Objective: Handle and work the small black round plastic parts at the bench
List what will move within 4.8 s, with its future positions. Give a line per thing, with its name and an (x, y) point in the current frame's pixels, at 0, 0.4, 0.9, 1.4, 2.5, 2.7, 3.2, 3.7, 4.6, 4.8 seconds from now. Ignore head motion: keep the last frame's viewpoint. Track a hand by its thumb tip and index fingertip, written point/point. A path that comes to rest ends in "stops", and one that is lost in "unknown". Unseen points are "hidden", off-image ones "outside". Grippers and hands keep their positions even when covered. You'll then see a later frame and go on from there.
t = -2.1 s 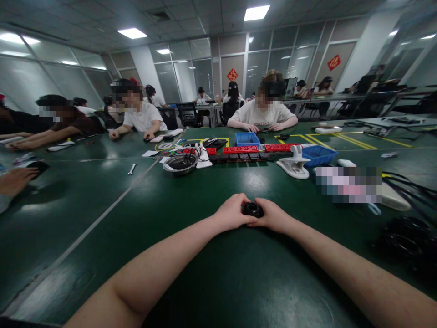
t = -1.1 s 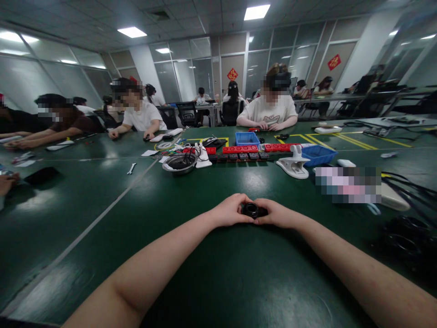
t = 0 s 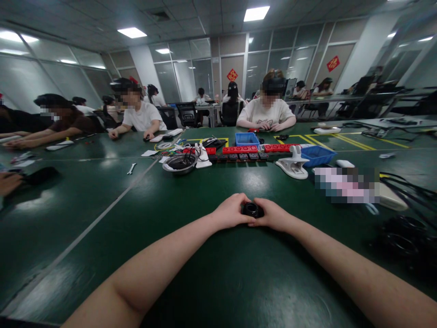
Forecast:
right hand: (249, 225)/(253, 213) (247, 225)/(249, 207) (254, 223)/(249, 215) (253, 222)/(251, 214) (254, 220)/(248, 212) (254, 221)/(249, 213) (251, 222)/(253, 211) (247, 215)/(252, 208) (252, 221)/(250, 213) (250, 222)/(254, 212)

